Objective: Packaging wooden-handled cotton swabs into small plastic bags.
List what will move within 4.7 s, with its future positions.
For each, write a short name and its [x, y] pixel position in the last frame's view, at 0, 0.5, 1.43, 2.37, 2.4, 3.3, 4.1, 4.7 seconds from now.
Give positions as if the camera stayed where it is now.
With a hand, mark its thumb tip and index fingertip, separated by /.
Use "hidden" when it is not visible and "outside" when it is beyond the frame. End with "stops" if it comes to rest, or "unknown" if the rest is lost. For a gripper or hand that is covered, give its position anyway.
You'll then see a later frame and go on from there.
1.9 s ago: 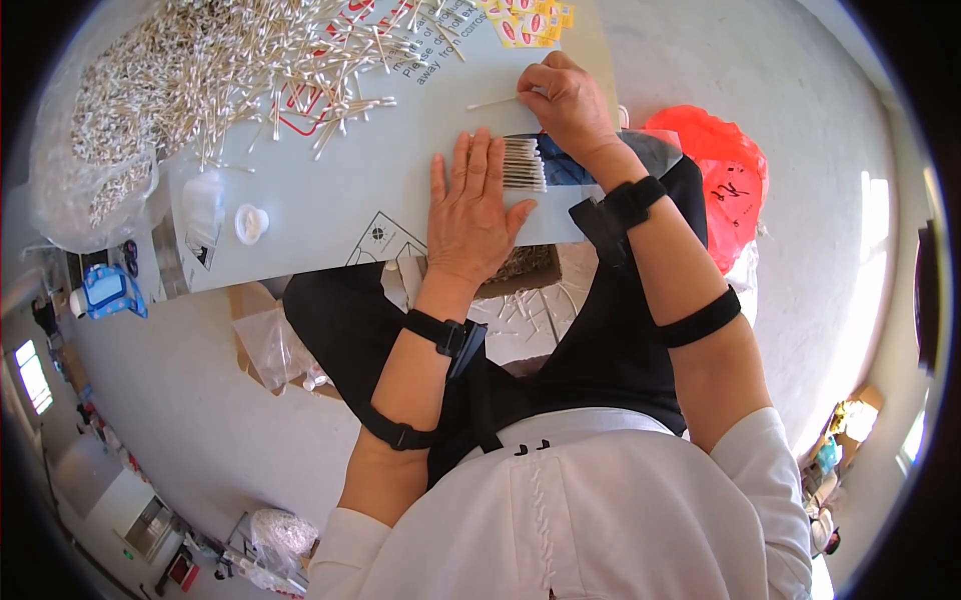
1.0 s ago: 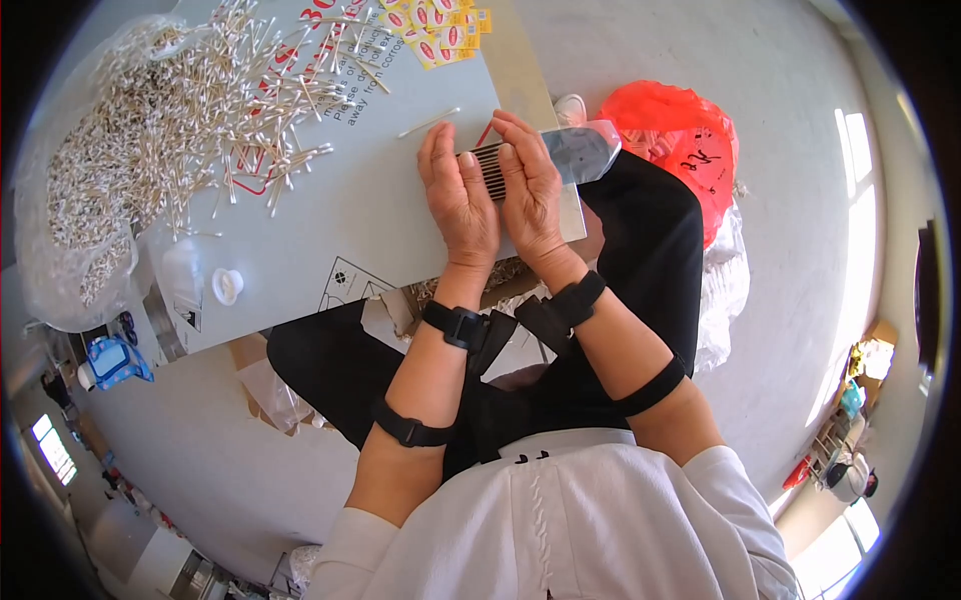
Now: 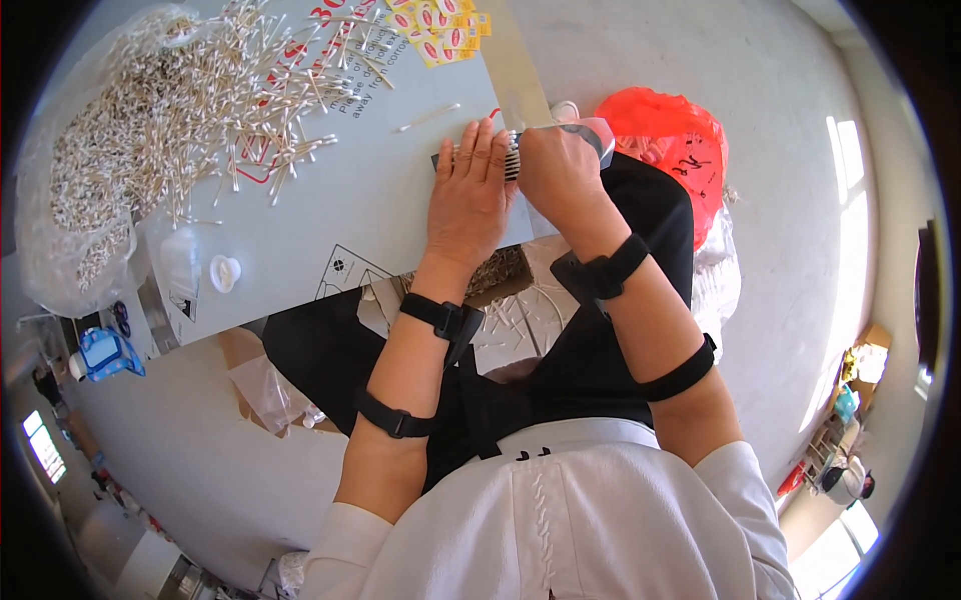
bundle of cotton swabs: [495, 159] [499, 159] [505, 160] [513, 160] stops
small clear plastic bag: [583, 141] [591, 136] [554, 152] [554, 153] [554, 154] [563, 149] [566, 149] [578, 141]
left hand: [512, 180]/[504, 133] [518, 181]/[504, 132] [530, 191]/[521, 135] [547, 200]/[525, 132] [549, 199]/[526, 132] [541, 177]/[511, 112] [500, 136]/[486, 106] [531, 185]/[510, 123]
right hand: [527, 159]/[530, 164] [535, 150]/[540, 149] [541, 156]/[553, 158] [538, 158]/[552, 161] [538, 158]/[552, 161] [532, 162]/[542, 161] [558, 140]/[559, 143] [535, 157]/[546, 156]

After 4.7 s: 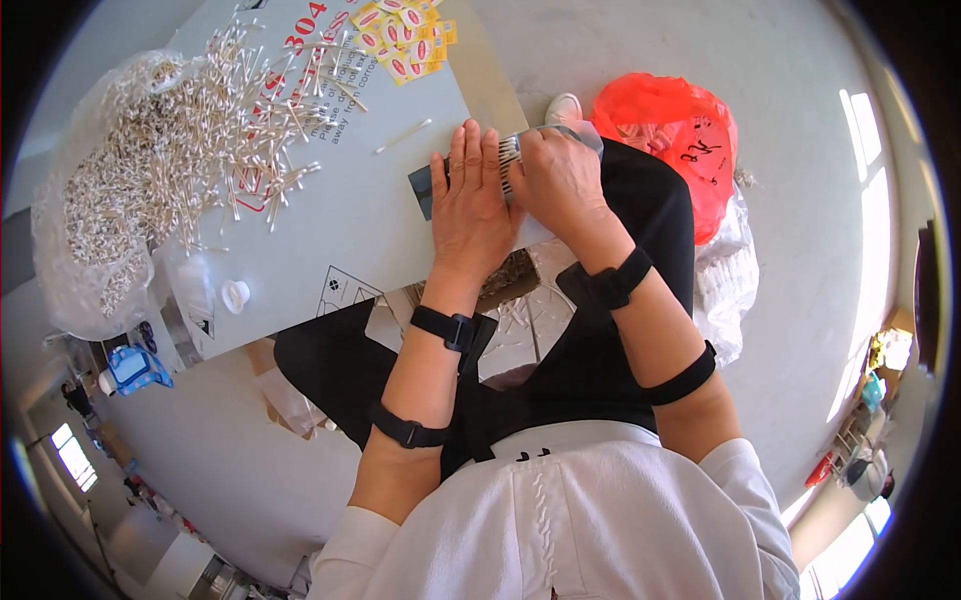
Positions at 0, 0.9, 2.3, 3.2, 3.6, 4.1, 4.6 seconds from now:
small clear plastic bag: [556, 144] [550, 150] [576, 138] [554, 143] stops
left hand: [518, 192]/[487, 131] [546, 193]/[500, 130] [537, 190]/[499, 130] [540, 191]/[502, 129] [523, 192]/[503, 143] [507, 189]/[517, 165] [521, 198]/[501, 138]
right hand: [516, 164]/[529, 161] [507, 146]/[529, 144] [512, 159]/[524, 159] [539, 169]/[536, 159] [538, 169]/[536, 151] [536, 169]/[534, 157] [529, 164]/[533, 160]

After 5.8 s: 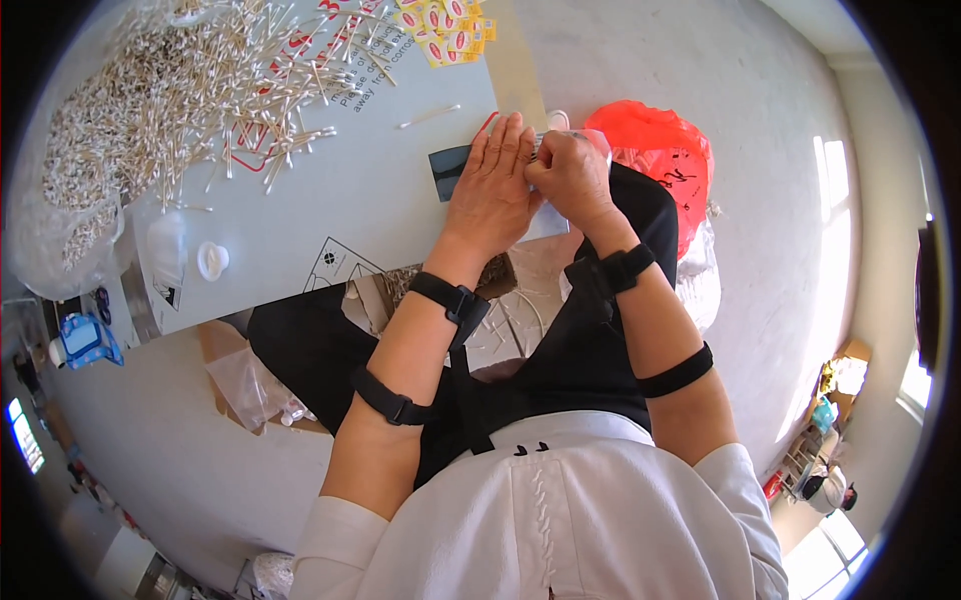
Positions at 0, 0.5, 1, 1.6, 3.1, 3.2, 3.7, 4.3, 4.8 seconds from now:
bundle of cotton swabs: [533, 150] [516, 159] [517, 158] [529, 161] [518, 161] [517, 160] [517, 161] [527, 162] [529, 162]
small clear plastic bag: [571, 145] [567, 146] [568, 150] [556, 158] stops
single cotton swab: [429, 115] [429, 115] [429, 115] [429, 115] [429, 115] [429, 115] [432, 139] hidden hidden
left hand: [540, 188]/[529, 129] [499, 150]/[461, 103] [489, 118]/[474, 92] [486, 140]/[469, 110] [459, 242]/[458, 234] [449, 229]/[444, 217] [426, 156]/[423, 152] [503, 161]/[504, 151] [506, 131]/[483, 101]
right hand: [536, 162]/[549, 165] [532, 167]/[545, 167] [530, 168]/[538, 168] [563, 140]/[561, 155] [554, 143]/[556, 155] [556, 144]/[557, 155] [555, 143]/[556, 153] [555, 145]/[552, 150] [558, 137]/[549, 148]

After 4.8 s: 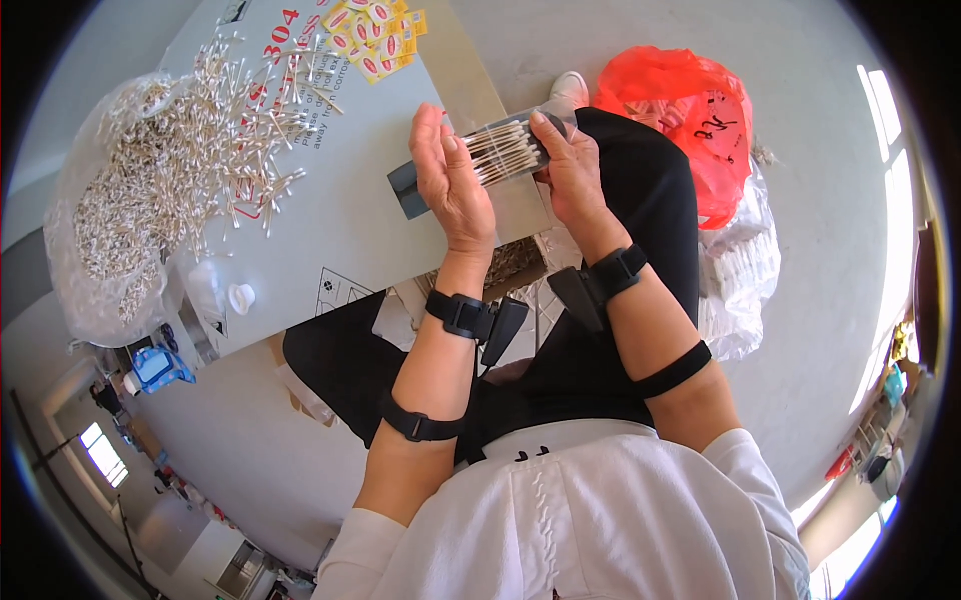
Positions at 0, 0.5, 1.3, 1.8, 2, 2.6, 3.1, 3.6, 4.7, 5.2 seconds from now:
left hand: [450, 133]/[431, 102] [550, 176]/[495, 112] [490, 157]/[442, 111] [436, 129]/[420, 96] [442, 128]/[427, 95] [445, 128]/[432, 97] [439, 130]/[421, 92] [528, 188]/[461, 126] [539, 192]/[478, 127] [542, 192]/[505, 122]
right hand: [534, 114]/[529, 129] [545, 114]/[531, 132] [539, 112]/[532, 131] [536, 122]/[538, 135] [531, 125]/[532, 136] [524, 119]/[521, 127] [528, 111]/[517, 126] [536, 116]/[525, 130] [538, 135]/[545, 148] [535, 133]/[533, 144]

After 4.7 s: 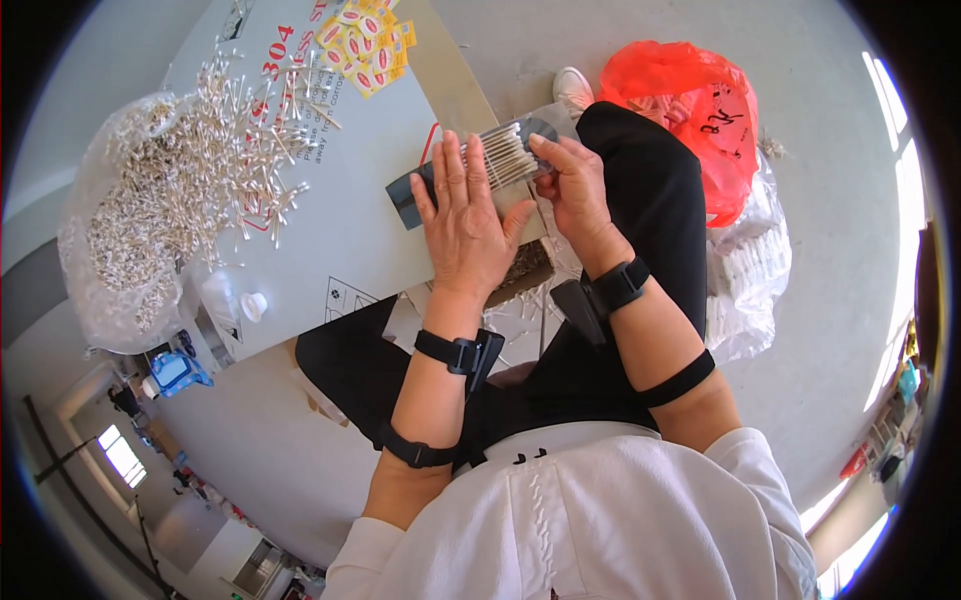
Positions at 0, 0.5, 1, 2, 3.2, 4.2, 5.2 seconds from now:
yellow paper label: hidden hidden hidden [349, 66] [450, 177] [492, 161] [493, 162]
left hand: [534, 198]/[470, 137] [537, 198]/[496, 131] [502, 191]/[437, 139] [369, 70]/[352, 56] [436, 169]/[430, 174] [465, 156]/[458, 144] [513, 196]/[442, 147]
right hand: [531, 141]/[539, 153] [528, 138]/[527, 150] [524, 133]/[521, 145] [534, 138]/[534, 157] [521, 136]/[521, 145] [525, 126]/[524, 139] [519, 122]/[516, 136]

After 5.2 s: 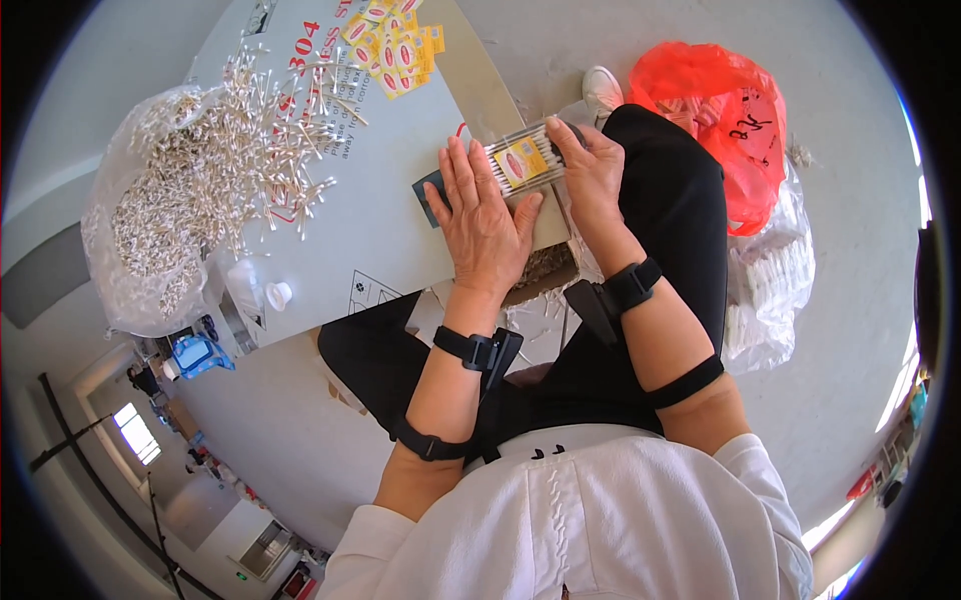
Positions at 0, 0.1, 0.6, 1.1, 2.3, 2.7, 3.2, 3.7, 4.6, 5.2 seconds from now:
bundle of cotton swabs: [522, 160] [521, 159] [525, 154] [534, 152] [546, 150] [576, 137] stops
small clear plastic bag: [541, 153] [540, 151] [550, 144] [551, 145] [555, 148] [586, 133] stops
yellow paper label: [521, 160] [518, 159] [526, 155] [531, 154] [544, 151] [539, 153] [530, 155] stops
small bunch of cotton swabs: hidden hidden hidden hidden hidden hidden [331, 178] [398, 215] stops
single cotton swab: hidden hidden hidden hidden hidden hidden hidden hidden [385, 185] [434, 295]
left hand: [539, 196]/[470, 145] [540, 198]/[469, 148] [559, 204]/[494, 145] unknown
right hand: [548, 122]/[545, 135] [553, 127]/[546, 144] [552, 152]/[565, 176] [563, 143]/[567, 166] [574, 106]/[579, 118] [460, 166]/[464, 159] [345, 175]/[343, 166] [417, 206]/[413, 202] [416, 167]/[408, 162] [459, 258]/[455, 243]

